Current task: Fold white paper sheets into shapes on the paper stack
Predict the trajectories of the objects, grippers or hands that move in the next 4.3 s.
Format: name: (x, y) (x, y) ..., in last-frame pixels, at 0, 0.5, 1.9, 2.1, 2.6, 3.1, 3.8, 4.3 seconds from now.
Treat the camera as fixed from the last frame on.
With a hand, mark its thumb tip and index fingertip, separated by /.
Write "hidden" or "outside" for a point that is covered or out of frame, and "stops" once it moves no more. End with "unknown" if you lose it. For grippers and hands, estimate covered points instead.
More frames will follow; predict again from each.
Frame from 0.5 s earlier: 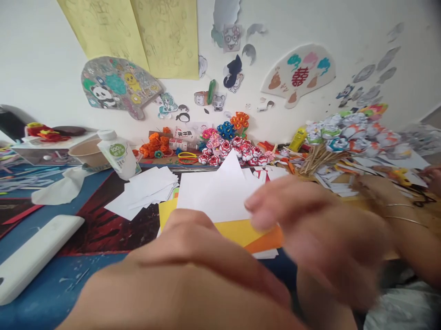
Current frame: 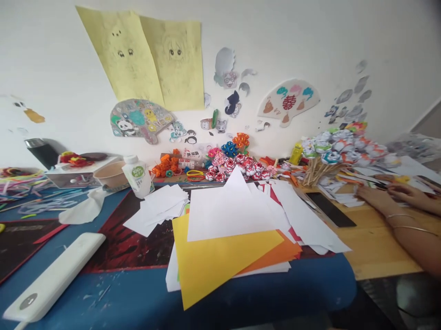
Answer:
white square paper sheet: (236, 197) (236, 195) (237, 197) (237, 198) (237, 200) (236, 198) (230, 205) (233, 205)

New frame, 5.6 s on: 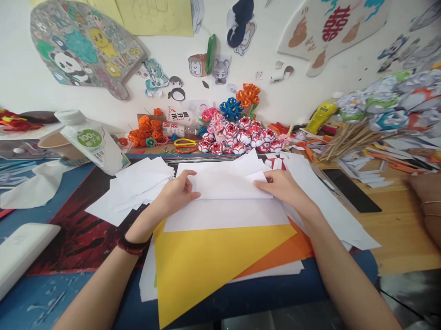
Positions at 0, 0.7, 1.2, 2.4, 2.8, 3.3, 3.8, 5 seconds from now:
left hand: (199, 192)/(197, 177) (199, 193)/(197, 177) (208, 193)/(223, 182) (224, 206)/(232, 193) (223, 205)/(232, 194) (223, 208)/(235, 195) (226, 208)/(235, 196) (255, 199)/(260, 193)
right hand: (258, 183)/(265, 189) (257, 182)/(270, 188) (257, 183)/(268, 188) (243, 211)/(232, 192) (244, 211)/(232, 193) (244, 212)/(233, 194) (254, 207)/(241, 193) (282, 198)/(269, 189)

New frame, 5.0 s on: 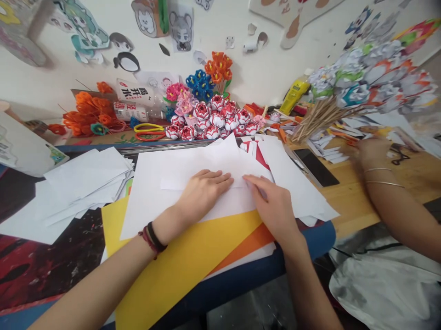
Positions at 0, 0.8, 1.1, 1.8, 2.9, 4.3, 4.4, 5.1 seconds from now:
left hand: (228, 188)/(234, 181) (226, 188)/(242, 182) (228, 188)/(243, 183) (222, 189)/(248, 183) (226, 188)/(247, 181) (234, 189)/(244, 177) (234, 190)/(245, 178) (240, 198)/(254, 187)
right hand: (255, 184)/(242, 175) (240, 158)/(226, 152) (239, 159)/(225, 152) stops

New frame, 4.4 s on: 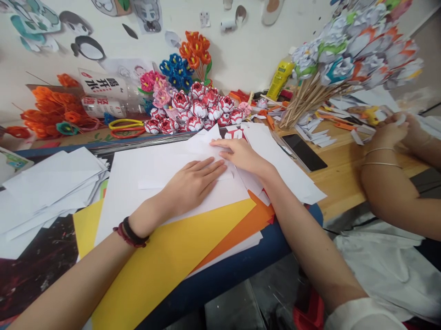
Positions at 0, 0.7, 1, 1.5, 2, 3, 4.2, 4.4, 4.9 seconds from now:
left hand: (217, 183)/(229, 169) (223, 191)/(237, 177) (219, 190)/(236, 182) (207, 193)/(216, 184) (178, 202)/(186, 189) (148, 209)/(152, 192) (143, 211)/(149, 195) (144, 210)/(149, 193) (171, 195)/(167, 191)
right hand: (223, 153)/(208, 144) (222, 153)/(208, 144) (224, 153)/(208, 144) (222, 154)/(208, 143) (222, 154)/(208, 143) (222, 155)/(208, 144) (222, 154)/(208, 145) (211, 159)/(191, 152) (182, 188)/(162, 179)

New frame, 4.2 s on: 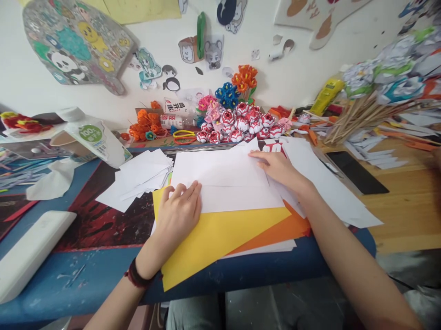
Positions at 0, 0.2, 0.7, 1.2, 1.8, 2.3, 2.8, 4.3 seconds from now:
white square paper sheet: (232, 170) (232, 168) (232, 166) (228, 166) (232, 167) (233, 167) (233, 167) (222, 168)
left hand: (199, 197)/(202, 186) (199, 196)/(202, 185) (217, 190)/(214, 186) (219, 184)/(219, 180) (232, 186)/(220, 186) (234, 189)/(223, 189) (226, 189)/(214, 191) (201, 170)/(204, 172)
right hand: (261, 163)/(249, 153) (252, 166)/(236, 158) (227, 185)/(213, 176) (234, 181)/(224, 174) (241, 178)/(227, 171) (241, 178)/(228, 173) (241, 179)/(228, 173) (195, 198)/(205, 197)

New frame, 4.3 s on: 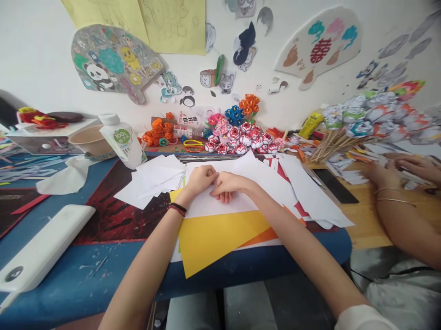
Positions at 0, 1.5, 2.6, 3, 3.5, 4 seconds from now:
left hand: (214, 175)/(215, 177) (216, 175)/(215, 176) (215, 175)/(215, 176) (215, 175)/(215, 177) (216, 175)/(216, 176) (219, 186)/(214, 173)
right hand: (210, 199)/(218, 199) (228, 197)/(239, 197) (248, 195)/(260, 195) (259, 195)/(270, 195) (270, 191)/(280, 194) (260, 159)/(257, 156)

